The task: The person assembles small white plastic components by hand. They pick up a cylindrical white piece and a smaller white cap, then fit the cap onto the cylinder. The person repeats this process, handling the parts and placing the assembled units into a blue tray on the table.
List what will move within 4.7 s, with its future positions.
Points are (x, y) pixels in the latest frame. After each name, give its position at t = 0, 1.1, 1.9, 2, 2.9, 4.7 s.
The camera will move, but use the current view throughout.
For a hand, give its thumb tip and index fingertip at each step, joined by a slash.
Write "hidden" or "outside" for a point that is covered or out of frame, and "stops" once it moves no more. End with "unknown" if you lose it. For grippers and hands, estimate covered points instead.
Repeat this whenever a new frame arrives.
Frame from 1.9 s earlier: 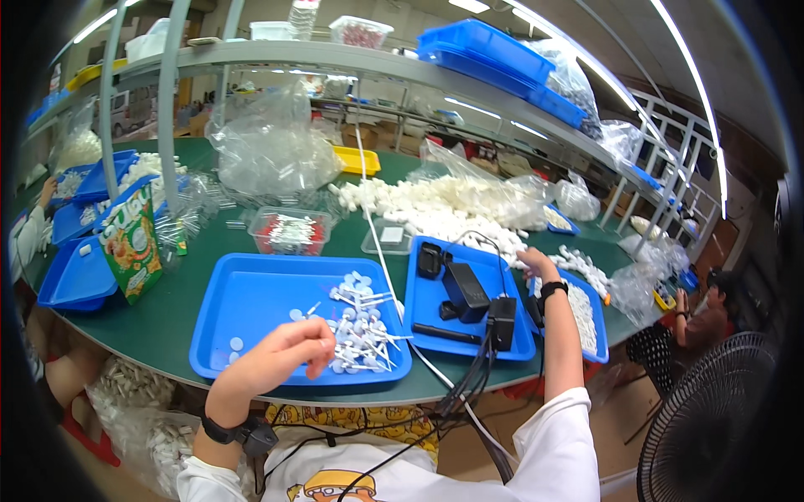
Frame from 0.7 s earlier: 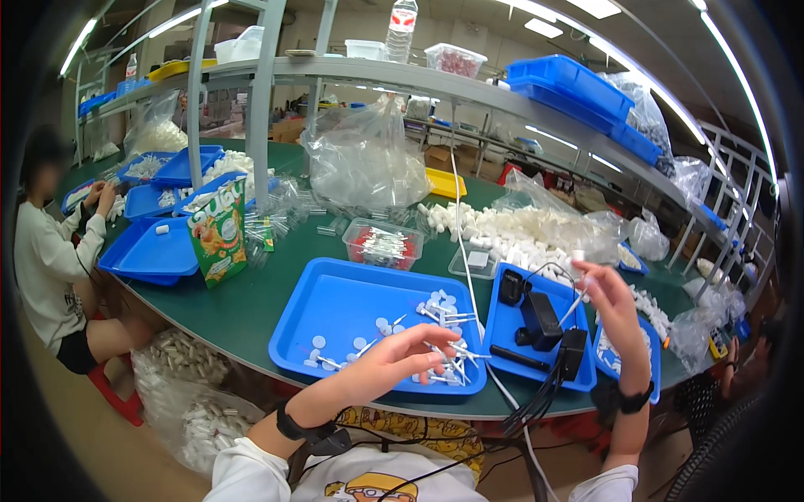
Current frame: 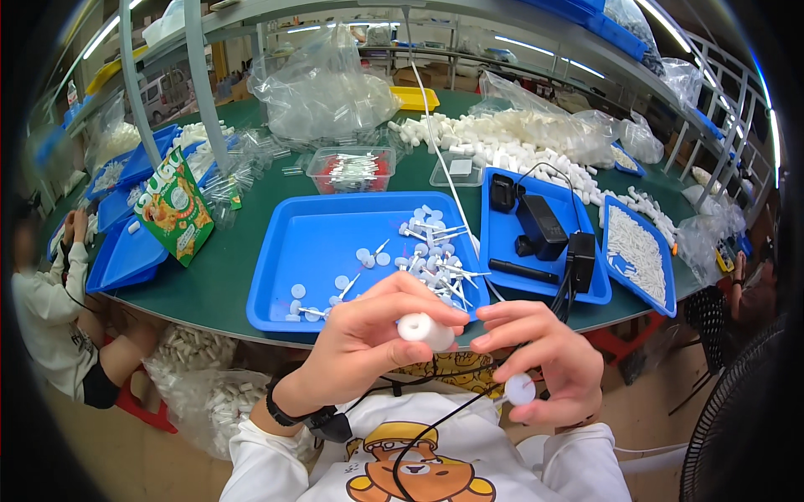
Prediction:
white plastic cylinder: (425, 330) (452, 349) (454, 329) (452, 328) (463, 337) (459, 319)
white cap with stem and red wire: (519, 390) (517, 348) (481, 347) (482, 345) (476, 329) (479, 311)
left hand: (429, 355)/(455, 314) (456, 357)/(463, 320) (451, 330)/(454, 298) (449, 327)/(454, 297) (463, 353)/(460, 298) (454, 343)/(444, 283)
right hand: (496, 412)/(496, 372) (508, 373)/(513, 324) (477, 366)/(479, 330) (478, 365)/(478, 328) (472, 335)/(468, 311) (473, 333)/(472, 294)

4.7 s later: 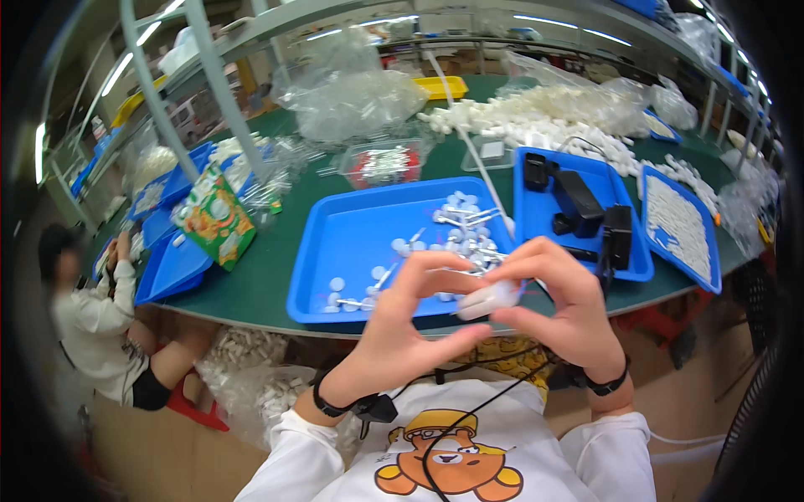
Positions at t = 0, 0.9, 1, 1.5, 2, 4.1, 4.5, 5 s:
white plastic cylinder: (484, 302) (579, 314) (578, 309) (539, 333) (528, 352) (480, 339) (474, 347) (462, 334)
white cap with stem and red wire: (504, 294) (606, 282) (606, 284) (575, 320) (569, 342) (493, 325) (487, 327) (474, 314)
clear plastic sleeve: hidden hidden hidden (287, 189) hidden hidden (467, 360) (453, 352)
left hand: (481, 328)/(467, 266) (273, 198)/(270, 190) (274, 208)/(272, 198) (299, 201)/(297, 182) (469, 378)/(484, 330) (476, 343)/(502, 318) (464, 332)/(501, 305) (460, 317)/(489, 294)
right hand: (499, 316)/(494, 276) (610, 292)/(584, 282) (607, 302)/(586, 283) (549, 355)/(542, 315) (528, 378)/(533, 348) (502, 347)/(483, 307) (486, 342)/(482, 311) (474, 334)/(474, 310)

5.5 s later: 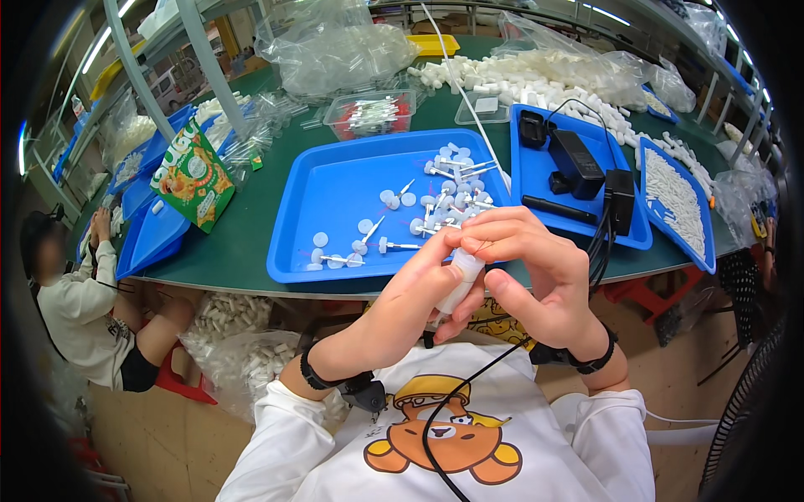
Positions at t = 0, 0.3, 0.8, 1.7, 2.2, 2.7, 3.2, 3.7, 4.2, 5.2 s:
white plastic cylinder: (457, 284) (452, 284) (443, 288) (432, 294) (431, 289) (469, 286) (480, 289) (494, 323) (486, 312) (487, 306)
white cap with stem and red wire: (469, 260) (465, 257) (457, 262) hidden hidden (471, 254) (483, 266) (496, 313) (486, 304) (488, 300)
clear plastic sleeve: (451, 297) (445, 296) (437, 300) (427, 304) (427, 298) (467, 300) (477, 302) hidden hidden hidden
left hand: (458, 256)/(484, 241) (456, 242)/(478, 239) (449, 246)/(478, 239) (438, 252)/(482, 234) (433, 246)/(479, 239) (468, 264)/(501, 249) (488, 273)/(505, 293) (505, 317)/(509, 333) (494, 310)/(501, 320) (497, 301)/(506, 308)
right hand: (491, 277)/(475, 256) (488, 285)/(471, 255) (480, 295)/(464, 259) (470, 320)/(451, 267) (460, 324)/(446, 252) (519, 286)/(496, 223) (502, 265)/(468, 244) (480, 332)/(476, 311) (477, 317)/(480, 327) (477, 311)/(471, 310)

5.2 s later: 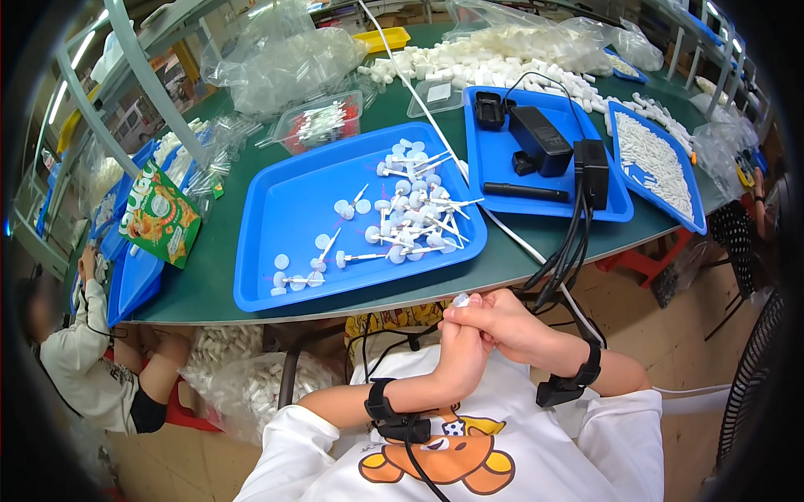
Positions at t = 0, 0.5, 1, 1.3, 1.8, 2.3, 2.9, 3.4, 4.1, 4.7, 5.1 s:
white plastic cylinder: (461, 305) (461, 306) (469, 318) (477, 321) (463, 316) (462, 315) (467, 331) (464, 316) (457, 311) (450, 312) (447, 322)
white cap with stem and red wire: (461, 299) (461, 300) (468, 308) (478, 311) (461, 287) (444, 287) (444, 314) (445, 294) (443, 285) (440, 290) (434, 297)
left hand: (472, 297)/(482, 304) (475, 302)/(483, 306) (478, 316)/(482, 315) (487, 329)/(484, 306) (441, 288)/(484, 306) (430, 304)/(484, 285) (441, 338)/(480, 318) (444, 318)/(481, 297) (474, 328)/(461, 290) (484, 340)/(455, 295) (474, 360)/(461, 316)
right hand: (449, 312)/(446, 311) (450, 311)/(446, 318) (451, 335)/(450, 316) (455, 344)/(458, 313) (491, 352)/(497, 282) (490, 444)/(505, 419) (467, 459)/(518, 432) (469, 447)/(523, 428) (473, 439)/(515, 428) (465, 439)/(508, 426) (461, 439)/(508, 428)

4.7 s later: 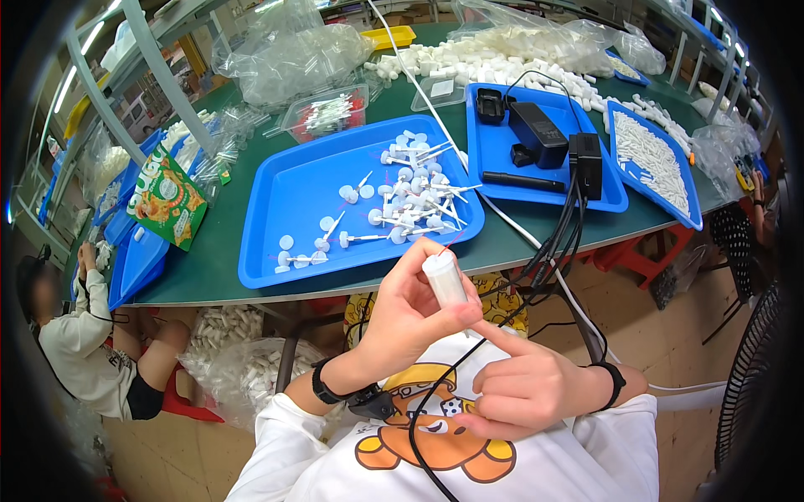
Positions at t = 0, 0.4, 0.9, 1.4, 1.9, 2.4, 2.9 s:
white plastic cylinder: (447, 285) (444, 291) (448, 307) (448, 319) (447, 332) (450, 343) (411, 321)
white cap with stem and red wire: (438, 264) (432, 267) (424, 286) (421, 300) (417, 318) (419, 328) (381, 300)
clear plastic sleeve: (451, 294) (449, 299) (456, 316) (458, 327) (456, 338) (459, 348) (427, 332)
left hand: (480, 313)/(452, 269) (469, 324)/(457, 289) (447, 335)/(471, 301) (439, 342)/(475, 308) (449, 367)/(469, 326) (449, 386)/(473, 339) (391, 358)/(442, 313)
right hand: (460, 414)/(504, 404) (457, 416)/(503, 405) (458, 417)/(507, 405) (466, 404)/(519, 396) (462, 410)/(513, 399) (467, 418)/(512, 405) (475, 438)/(516, 419)

